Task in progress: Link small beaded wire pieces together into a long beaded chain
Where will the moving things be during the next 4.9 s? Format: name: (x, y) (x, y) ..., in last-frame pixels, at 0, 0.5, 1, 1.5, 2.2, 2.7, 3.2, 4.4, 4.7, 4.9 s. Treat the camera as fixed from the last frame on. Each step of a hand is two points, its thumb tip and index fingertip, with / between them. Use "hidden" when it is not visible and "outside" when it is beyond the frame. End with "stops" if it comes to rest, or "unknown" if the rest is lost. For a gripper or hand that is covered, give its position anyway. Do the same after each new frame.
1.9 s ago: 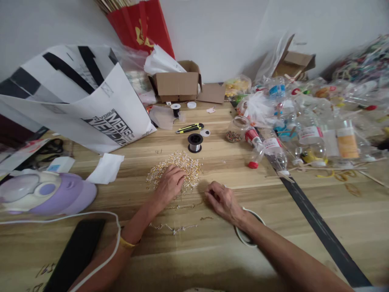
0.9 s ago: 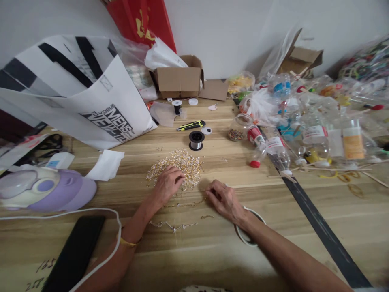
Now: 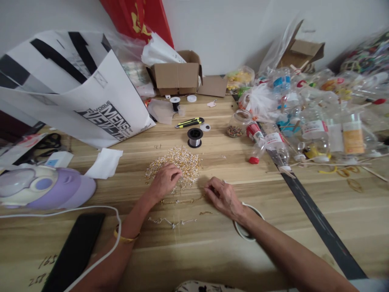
small beaded wire piece: hidden hidden hidden hidden (187, 173) (194, 178) (199, 181) (201, 186) stops
left hand: (181, 173)/(181, 178) (180, 175)/(179, 178) (184, 176)/(183, 178) (183, 174)/(183, 177) (184, 174)/(187, 175) (193, 181)/(194, 179) (196, 185)/(200, 183) (199, 187)/(202, 187) stops

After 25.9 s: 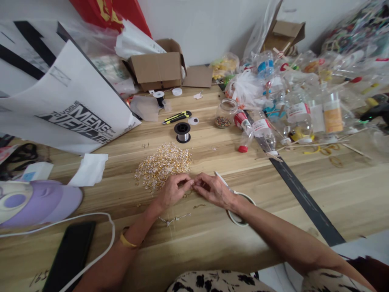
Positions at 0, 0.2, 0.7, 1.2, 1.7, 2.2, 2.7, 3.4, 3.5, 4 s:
small beaded wire piece: (193, 182) (193, 183) (193, 183) (194, 183) (192, 180) (190, 177) (190, 176) (188, 175) (188, 176) (192, 179)
left hand: (193, 182)/(192, 189) (193, 182)/(192, 189) (193, 182)/(193, 187) (192, 183)/(193, 187) (192, 181)/(192, 183) (190, 178)/(189, 180) (190, 176)/(188, 180) (189, 176)/(188, 179) (189, 176)/(188, 179) (191, 180)/(191, 181)

